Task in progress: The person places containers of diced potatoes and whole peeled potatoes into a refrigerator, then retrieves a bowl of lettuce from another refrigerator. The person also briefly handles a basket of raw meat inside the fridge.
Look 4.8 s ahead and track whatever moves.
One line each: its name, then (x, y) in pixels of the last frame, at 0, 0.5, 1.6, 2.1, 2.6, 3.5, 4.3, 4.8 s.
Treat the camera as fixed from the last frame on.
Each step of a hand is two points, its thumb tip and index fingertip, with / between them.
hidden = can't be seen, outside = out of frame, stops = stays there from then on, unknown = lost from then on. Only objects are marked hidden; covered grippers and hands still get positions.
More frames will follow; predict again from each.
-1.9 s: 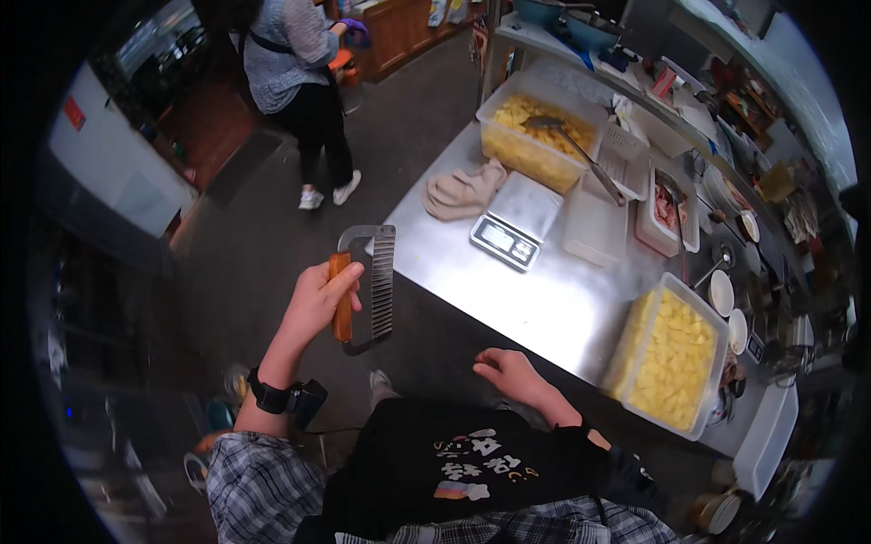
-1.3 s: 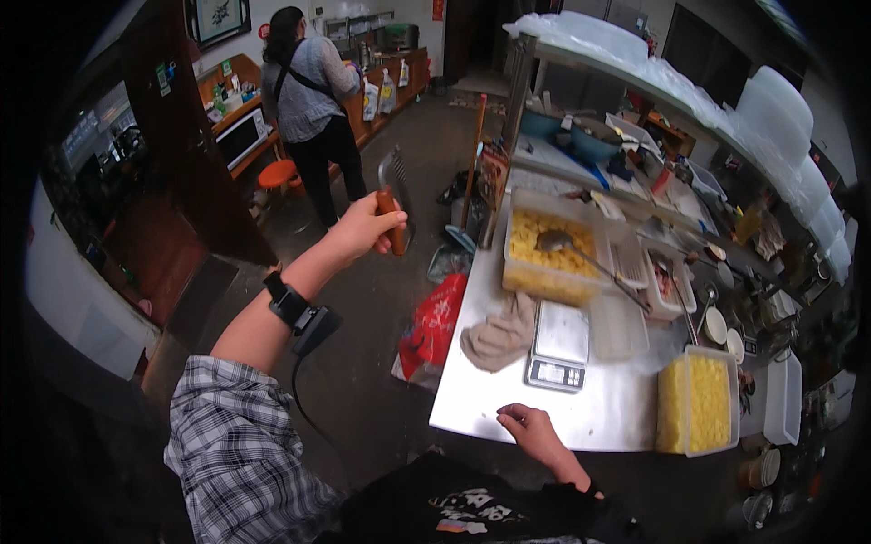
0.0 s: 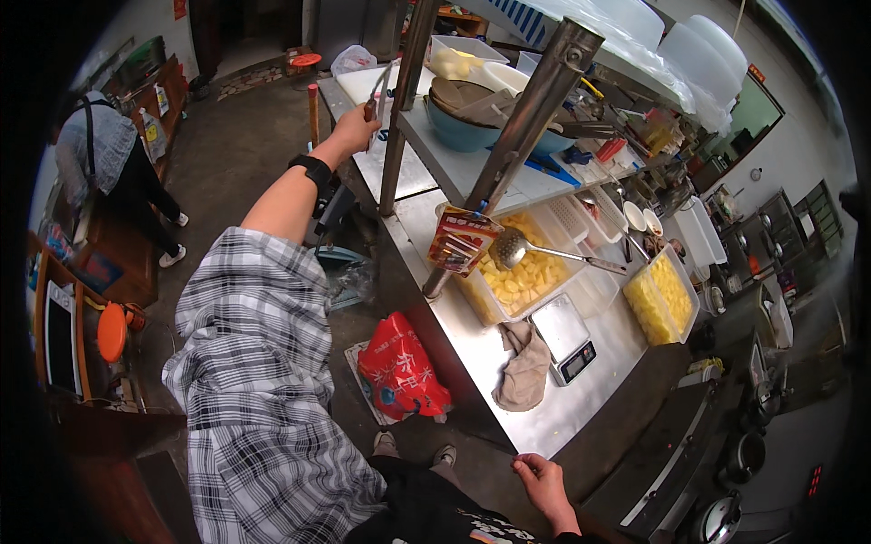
crinkle cutter with wooden handle: (377, 97) (375, 134) hidden hidden hidden hidden hidden hidden
clear tub of diced potatoes in water: (663, 298) (663, 298) (663, 298) (663, 298) (663, 298) (630, 282) (616, 288) (609, 298)
stainless steel refrigerator door: hidden hidden (497, 359) (497, 359) (532, 411) (558, 487) (539, 515) (539, 515)
left hand: (380, 122)/(371, 118) (375, 165)/(372, 146) (604, 469)/(613, 449) (592, 411)/(605, 385) (601, 403)/(599, 381) (620, 510)/(612, 506) (658, 423)/(647, 429) (664, 312)/(642, 323)
right hand: (516, 465)/(518, 461) (501, 471)/(504, 465) (626, 495)/(627, 486) (669, 451)/(670, 444) (697, 369)/(695, 363) (660, 255)/(658, 262) (656, 264)/(651, 261) (665, 270)/(661, 274)

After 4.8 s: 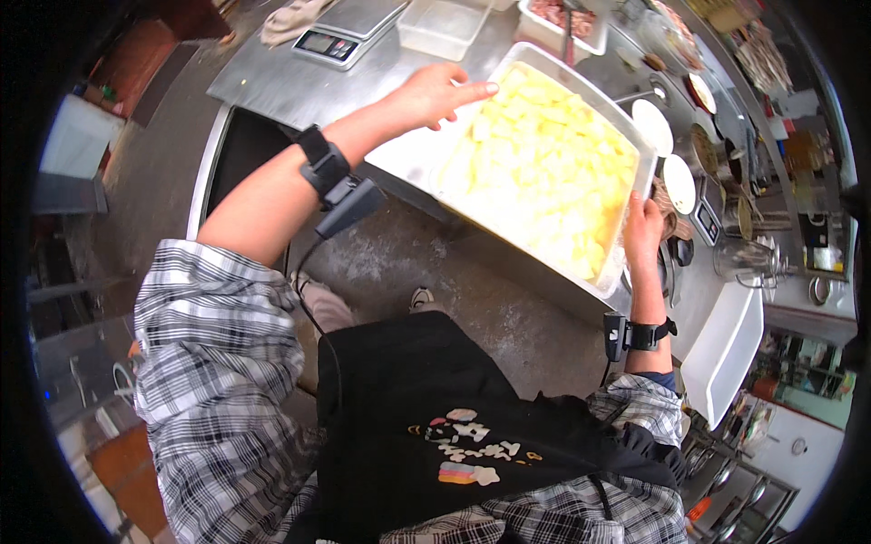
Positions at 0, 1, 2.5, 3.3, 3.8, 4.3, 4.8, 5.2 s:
clear tub of diced potatoes in water: (542, 166) (366, 228) (394, 186) (393, 165) (387, 138) (385, 123) hidden hidden
stainless steel refrigerator door: (240, 160) (240, 160) (240, 160) (240, 160) (240, 160) (240, 160) (224, 137) (222, 153)
left hand: (495, 94)/(462, 94) (270, 251)/(260, 250) (359, 181)/(356, 179) (364, 150)/(358, 151) (346, 195)/(338, 198) (310, 215)/(304, 211) (241, 234)/(210, 216) (253, 263)/(217, 253)
right hand: (634, 193)/(628, 206) (468, 195)/(467, 205) (446, 188)/(450, 189) (444, 195)/(436, 201) (419, 168)/(417, 167) (404, 153)/(401, 164) (335, 259)/(331, 243) (412, 260)/(411, 240)

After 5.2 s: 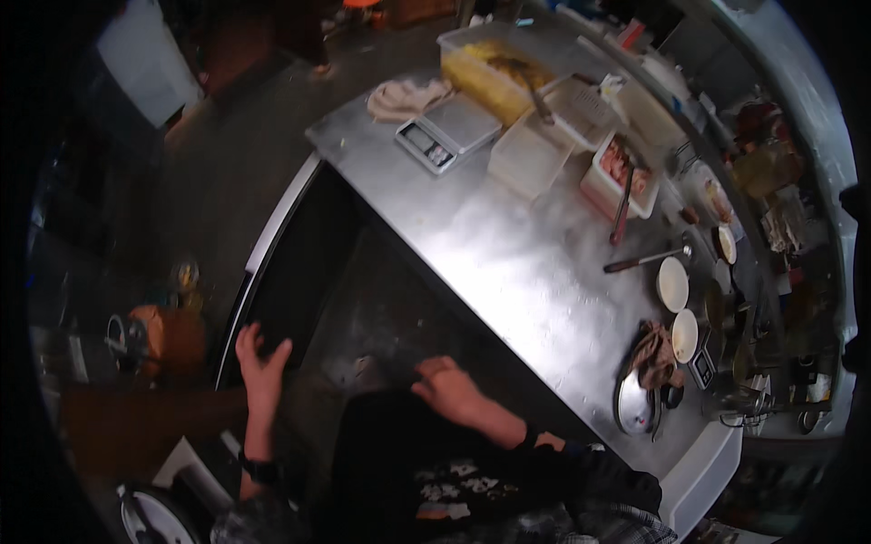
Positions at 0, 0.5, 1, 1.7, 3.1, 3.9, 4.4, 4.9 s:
stainless steel refrigerator door: (283, 275) (315, 293) (399, 240) (399, 240) hidden hidden hidden hidden
left hand: (283, 345)/(254, 321) (262, 342)/(240, 320) (211, 305)/(202, 288) (149, 178)/(155, 163) outside outside outside outside
right hand: (416, 387)/(419, 369) (464, 391)/(468, 370) (524, 362)/(490, 341) (241, 162)/(248, 152) (349, 6)/(359, 1) outside (533, 2)/(545, 3) (562, 33)/(569, 39)

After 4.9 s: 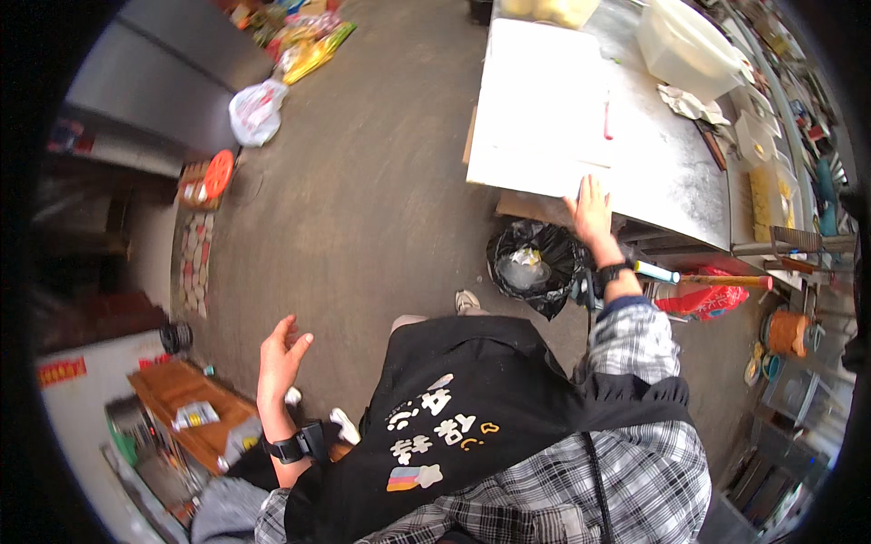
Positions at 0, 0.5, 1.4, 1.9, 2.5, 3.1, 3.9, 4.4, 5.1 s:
clear tub of whole peeled potatoes: (547, 10) (547, 10) (547, 10) (547, 6) outside (415, 106) (481, 414) (608, 450) (723, 412)
left hand: (309, 337)/(292, 315) (311, 114)/(315, 97) outside outside outside (451, 34)/(459, 28) (541, 378)/(549, 387) (639, 421)/(644, 419) (744, 389)/(742, 385)
right hand: (565, 199)/(587, 177) (594, 224)/(596, 226) (561, 0)/(565, 13) (570, 24)/(566, 33) (521, 3)/(513, 4) (365, 168)/(343, 172) (433, 475)/(423, 478) (588, 499)/(582, 506) (718, 445)/(716, 451)

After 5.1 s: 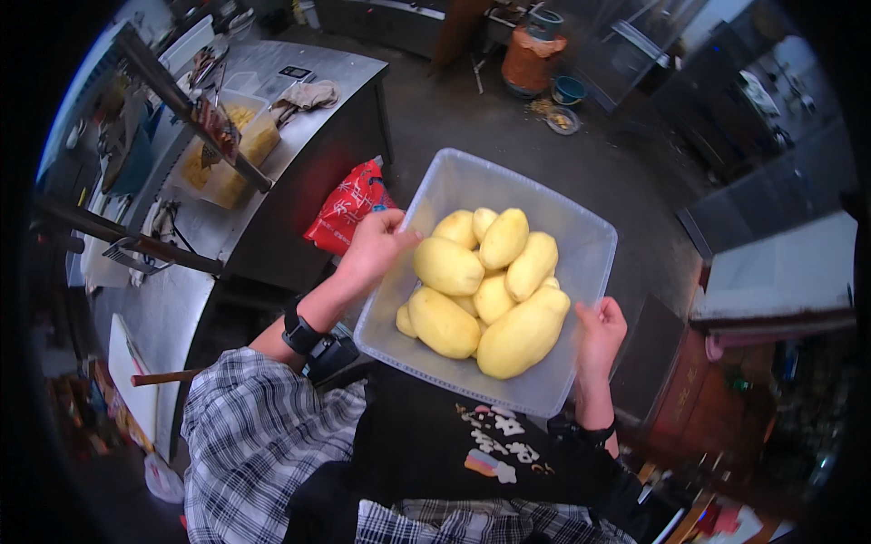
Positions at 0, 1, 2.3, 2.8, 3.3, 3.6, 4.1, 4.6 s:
stainless steel refrigerator door: (370, 109) (370, 109) (370, 109) (370, 109) (370, 109) (370, 109) (420, 71) (431, 52)
clear tub of whole peeled potatoes: (486, 283) (511, 35) (339, 14) (339, 30) (340, 37) (339, 38) (334, 34) (335, 27)
left hand: (418, 233)/(403, 242) (470, 29)/(467, 32) (338, 17)/(344, 16) (416, 34)/(401, 38) (421, 47)/(405, 53) (420, 50)/(404, 55) (407, 52)/(396, 57) (448, 33)/(429, 39)
right hand: (581, 300)/(590, 312) (554, 31)/(559, 31) (324, 13)/(327, 11) (333, 7)/(321, 8) (332, 12)/(322, 13) stops

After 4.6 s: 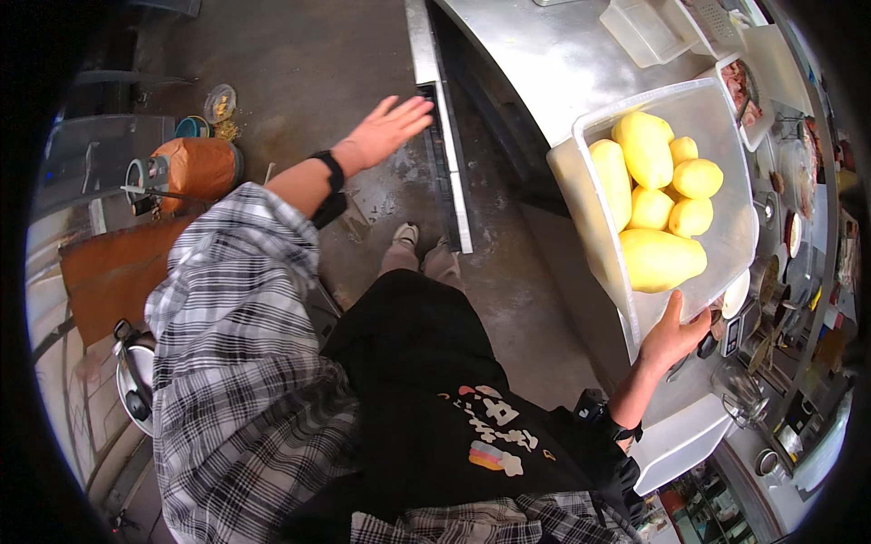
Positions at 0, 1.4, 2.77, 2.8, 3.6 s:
stainless steel refrigerator door: (438, 116) (370, 75) stops
clear tub of whole peeled potatoes: (656, 207) (653, 197) (482, 145) (485, 143) (488, 137)
left hand: (390, 130)/(430, 115) (642, 76)/(613, 68) (468, 121)/(477, 119) (472, 119)/(482, 117) (477, 113)/(483, 110)
right hand: (679, 292)/(704, 301) (693, 287)/(704, 276) (503, 215)/(509, 213) (506, 214)/(511, 212) (534, 194)/(531, 198)

